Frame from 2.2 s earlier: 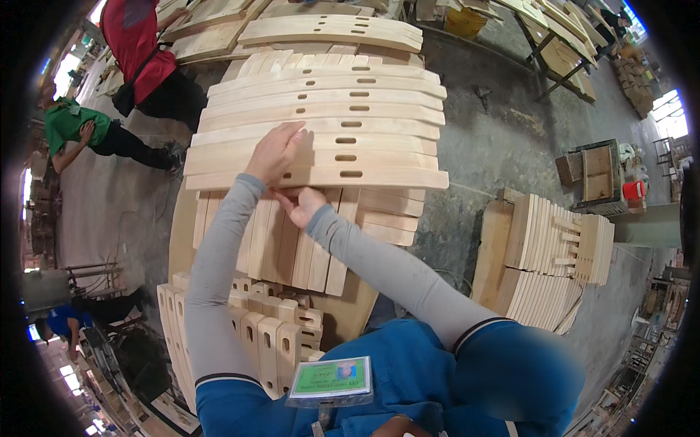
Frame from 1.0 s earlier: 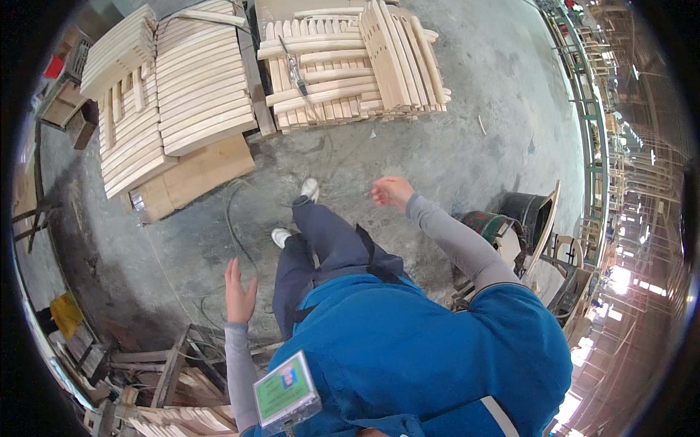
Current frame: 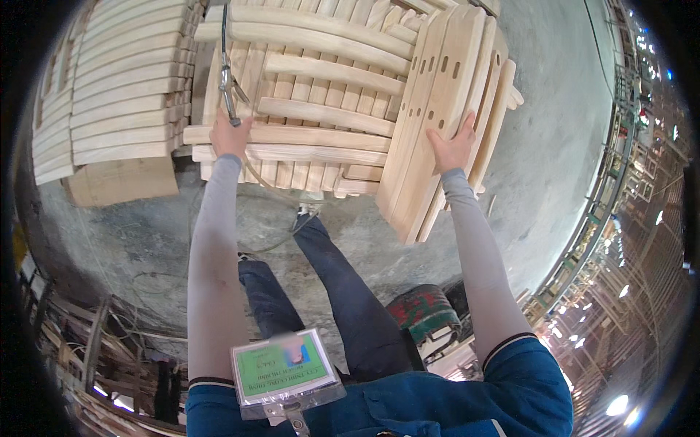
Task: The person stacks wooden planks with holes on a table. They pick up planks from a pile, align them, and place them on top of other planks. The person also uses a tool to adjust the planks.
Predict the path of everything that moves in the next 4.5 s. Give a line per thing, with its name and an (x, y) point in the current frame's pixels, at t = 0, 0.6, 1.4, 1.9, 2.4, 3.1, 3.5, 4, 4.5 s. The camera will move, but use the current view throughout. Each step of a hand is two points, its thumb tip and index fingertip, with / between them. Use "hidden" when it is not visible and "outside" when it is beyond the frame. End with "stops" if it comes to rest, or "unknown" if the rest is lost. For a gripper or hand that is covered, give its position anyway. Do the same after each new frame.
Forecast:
metal air blow gun with long nozzle: (227, 85) (227, 139) (294, 181) (335, 94) (325, 84) (252, 84) (239, 112) stops
bundle of slotted wooden planks: (433, 122) (429, 122) (435, 119) (432, 112) (433, 110) (433, 113) (435, 109) (408, 106) (313, 140)
left hand: (248, 119)/(219, 107) (239, 183)/(231, 159) (294, 190)/(270, 207) (333, 96)/(290, 125) (324, 87)/(287, 113) (253, 93)/(241, 98) (319, 97)/(303, 86) (387, 79)/(398, 91) (289, 172)/(341, 156)
right hand: (430, 130)/(476, 113) (433, 130)/(480, 113) (428, 129)/(474, 112) (428, 128)/(476, 110) (431, 125)/(479, 112) (439, 114)/(477, 114) (447, 125)/(470, 117) (406, 144)/(438, 117) (368, 301)/(369, 283)

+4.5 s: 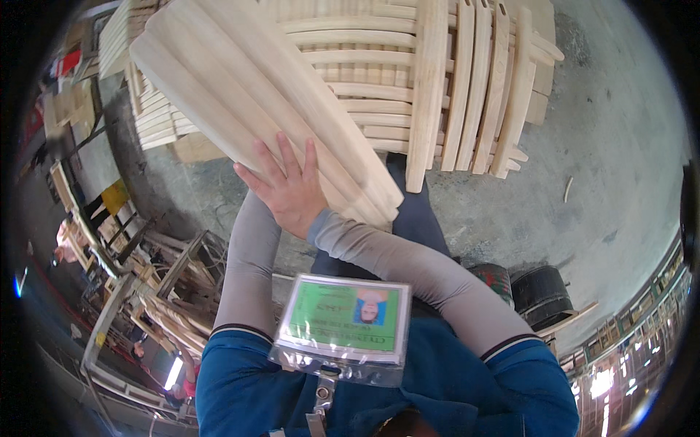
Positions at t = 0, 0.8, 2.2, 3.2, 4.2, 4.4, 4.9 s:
bundle of slotted wooden planks: (268, 111) (185, 362) (142, 342) (193, 357) stops
left hand: (249, 128)/(290, 117) (194, 328)/(199, 307) (121, 320)/(127, 311) (182, 342)/(189, 342) (194, 341)/(190, 341) stops
right hand: (267, 188)/(238, 165) (232, 367)/(203, 368) (142, 338)/(143, 329) (214, 351)/(213, 349) (200, 345)/(206, 347) (169, 330)/(167, 324) (173, 318)/(175, 314)

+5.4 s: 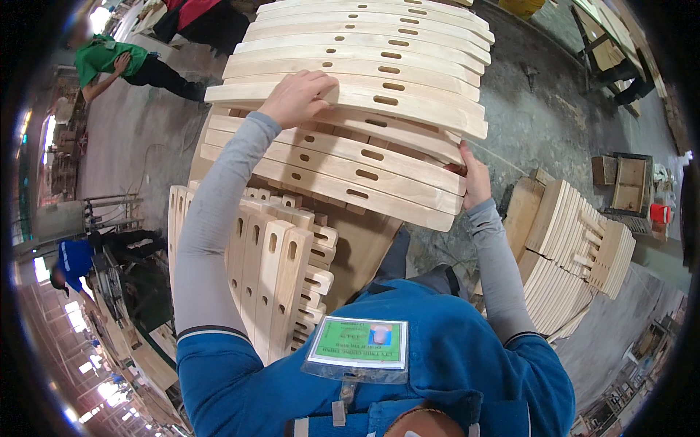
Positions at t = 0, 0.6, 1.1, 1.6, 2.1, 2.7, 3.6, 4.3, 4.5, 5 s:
metal air blow gun with long nozzle: hidden hidden hidden hidden hidden (505, 393) (505, 371) (501, 401) (501, 403) (495, 410)
bundle of slotted wooden planks: (340, 151) (331, 158) (337, 161) (342, 119) (425, 140) hidden hidden hidden hidden hidden
left hand: (326, 104)/(332, 83) (341, 117)/(344, 99) (313, 214)/(341, 158) (283, 158)/(325, 124) (430, 182)/(460, 159) (452, 369)/(462, 364) (488, 353)/(494, 346) (481, 386)/(483, 376) (485, 390)/(487, 379) (475, 394)/(478, 383)
right hand: (464, 147)/(450, 152) (461, 154)/(449, 156) (461, 176)/(464, 161) (441, 159)/(454, 145) (478, 236)/(476, 225) (456, 388)/(456, 383) (460, 405)/(455, 414) (462, 408)/(455, 414) stops

